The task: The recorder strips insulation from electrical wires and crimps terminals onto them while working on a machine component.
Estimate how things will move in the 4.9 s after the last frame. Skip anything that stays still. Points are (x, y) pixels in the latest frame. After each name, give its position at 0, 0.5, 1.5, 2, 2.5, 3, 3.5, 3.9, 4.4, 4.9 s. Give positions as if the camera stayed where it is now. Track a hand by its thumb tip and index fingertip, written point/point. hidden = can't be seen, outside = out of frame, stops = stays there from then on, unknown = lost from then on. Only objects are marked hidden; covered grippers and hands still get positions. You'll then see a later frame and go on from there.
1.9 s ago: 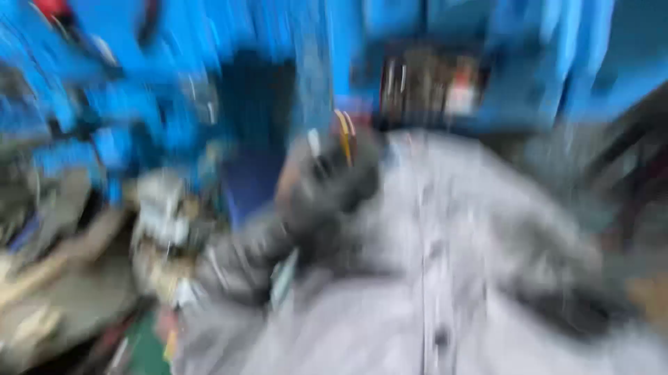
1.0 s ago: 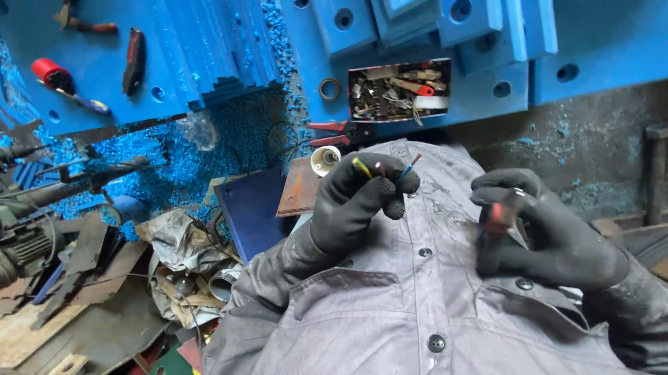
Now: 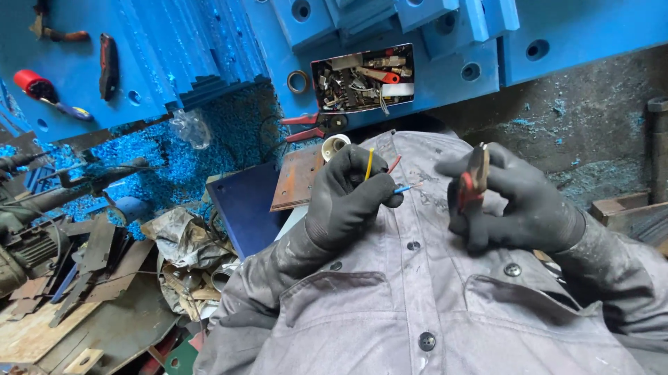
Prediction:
grey three-core cable with white plug cover: (382, 177) (373, 189) (402, 194) (374, 199) (367, 198) (365, 210) (369, 183) (329, 172) (354, 192) (328, 174)
red and black scissors: (472, 185) (482, 165) (445, 168) (409, 187) (442, 145) (427, 186) (457, 151) (449, 136) (407, 170) (335, 194)
left hand: (385, 180)/(381, 172) (378, 189)/(374, 182) (423, 203)/(430, 193) (387, 208)/(393, 193) (366, 196)/(362, 189) (378, 229)/(380, 196) (394, 193)/(395, 177) (348, 176)/(359, 169) (370, 204)/(380, 194) (330, 207)/(338, 190)
right hand: (467, 239)/(443, 180) (465, 211)/(450, 144) (457, 230)/(428, 165) (416, 210)/(419, 122) (403, 197)/(402, 137) (395, 211)/(389, 162) (415, 173)/(427, 144) (447, 130)/(422, 116) (415, 230)/(380, 182) (345, 211)/(343, 154)

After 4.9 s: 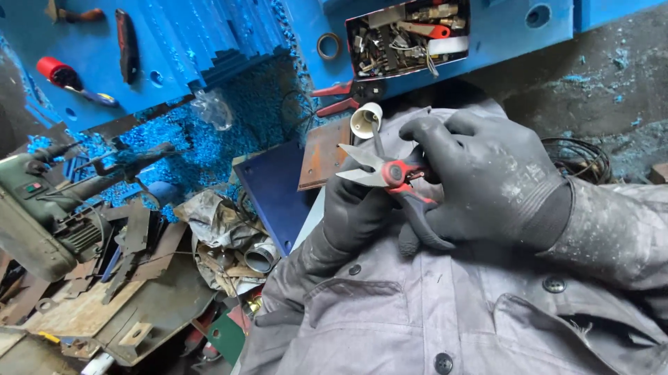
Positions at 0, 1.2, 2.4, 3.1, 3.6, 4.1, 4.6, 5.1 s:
grey three-core cable with white plug cover: (380, 151) (382, 155) (408, 186) (434, 197) (450, 214) (353, 143) (420, 159) (430, 174)
red and black scissors: (397, 175) (395, 183) (435, 167) (464, 177) (519, 228) (555, 143) (579, 111) (517, 161)
left hand: (385, 189)/(390, 169) (395, 200)/(410, 191) (441, 205)/(437, 163) (434, 221)/(451, 198) (440, 240)/(456, 221) (351, 134)/(370, 141) (403, 163)/(415, 154) (416, 182)/(429, 160)
right hand: (408, 195)/(407, 127) (413, 199)/(417, 152) (426, 194)/(421, 142) (438, 228)/(414, 163) (484, 267)/(499, 225) (538, 143)/(538, 113) (509, 142)/(511, 109) (450, 191)/(444, 160)

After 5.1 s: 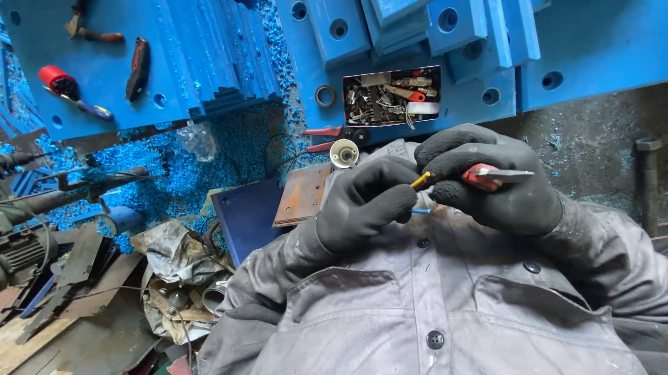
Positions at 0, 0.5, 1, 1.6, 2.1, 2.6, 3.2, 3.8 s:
grey three-core cable with white plug cover: (416, 190) (390, 165) (396, 193) (453, 180) (476, 192) (428, 197) (418, 203) (421, 201)
red and black scissors: (482, 177) (472, 209) (446, 167) (459, 155) (482, 167) (489, 163) (427, 191) (423, 187)
left hand: (405, 194)/(416, 179) (384, 158)/(395, 154) (400, 177)/(403, 184) (446, 175)/(458, 163) (476, 187)/(482, 179) (426, 186)/(429, 188) (404, 223)/(416, 208) (407, 217)/(422, 202)
right hand: (433, 201)/(429, 175) (417, 191)/(424, 174) (444, 210)/(436, 165) (465, 213)/(450, 183) (468, 220)/(453, 195) (505, 205)/(507, 142) (445, 232)/(456, 182) (449, 231)/(453, 174)

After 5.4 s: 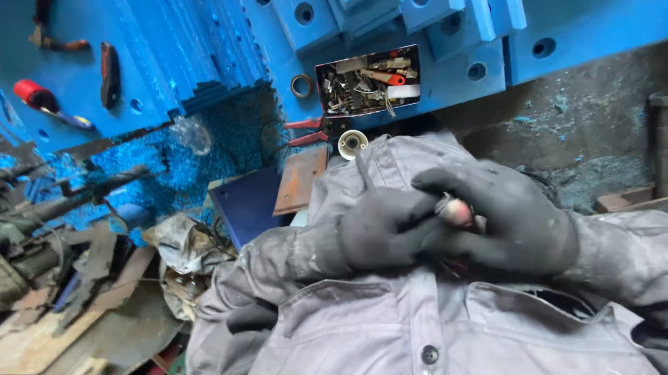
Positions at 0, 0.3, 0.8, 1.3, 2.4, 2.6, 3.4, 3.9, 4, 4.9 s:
grey three-core cable with white plug cover: (367, 182) (466, 222) (375, 128) (412, 135) (430, 173) (436, 180) (425, 189) (392, 196) (381, 193) (355, 199)
red and black scissors: (455, 211) (499, 222) (536, 97) (558, 21) (546, 30) stops
left hand: (441, 229)/(442, 221) (450, 229)/(446, 228) (372, 160)/(380, 179) (400, 135)/(419, 139) (439, 180)/(431, 193) (447, 190)/(444, 190) (435, 196)/(430, 193) (397, 207)/(396, 205) (388, 200)/(382, 201) (357, 204)/(361, 201)
right hand: (430, 257)/(420, 184) (476, 240)/(475, 207) (639, 62)/(659, 30) outside (478, 177)/(457, 147) (475, 183)/(449, 162) (453, 190)/(463, 182) (416, 198)/(422, 182) (436, 153)/(436, 150) (382, 201)/(375, 184)

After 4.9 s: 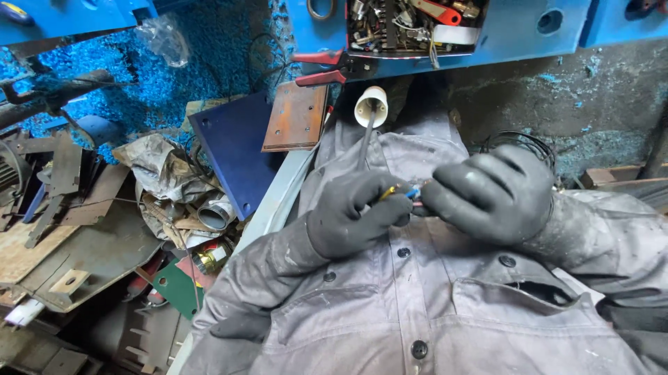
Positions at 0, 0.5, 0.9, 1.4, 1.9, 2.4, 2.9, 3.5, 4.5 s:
grey three-core cable with white plug cover: (399, 194) (333, 126) (338, 77) (343, 69) (350, 68) (347, 63) (375, 88) (431, 132) (505, 171)
left hand: (403, 204)/(406, 198) (334, 128)/(342, 136) (336, 77)/(349, 96) (342, 67)/(356, 77) (346, 69)/(358, 70) (340, 64)/(352, 52) (369, 75)/(376, 67) (440, 126)/(436, 108) (496, 181)/(499, 162)
right hand: (430, 200)/(428, 180) (417, 105)/(421, 100) (411, 37)/(411, 16) (406, 39)/(387, 21) (410, 36)/(401, 23) (394, 33)/(388, 15) (428, 34)/(429, 16) (464, 109)/(437, 98) (551, 127)/(544, 117)

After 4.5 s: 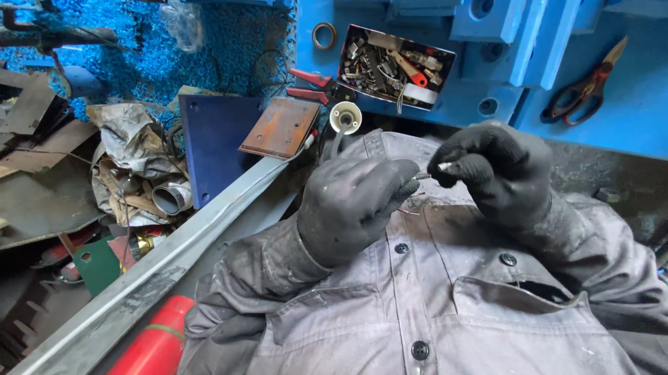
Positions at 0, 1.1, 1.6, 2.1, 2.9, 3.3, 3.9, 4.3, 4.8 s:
grey three-core cable with white plug cover: (411, 183) (411, 183) (410, 182) (406, 184) (409, 195) (409, 194) (409, 193) (422, 205) (325, 183)
small wire terminal: (444, 167) (424, 179) (423, 179) (421, 181) (431, 188) (432, 189) (433, 189) (433, 190) hidden
left hand: (405, 191)/(408, 175) (408, 197)/(408, 178) (406, 192)/(405, 173) (415, 198)/(406, 164) (426, 211)/(412, 150) (421, 201)/(415, 151) (408, 187)/(414, 173) (419, 204)/(434, 167) (324, 168)/(336, 165)
right hand: (451, 162)/(450, 157) (446, 164)/(442, 166) (438, 171)/(438, 169) (429, 175)/(436, 167) (425, 191)/(429, 161) (438, 175)/(428, 169) (423, 180)/(423, 164) (428, 199)/(433, 148) (358, 119)/(354, 115)

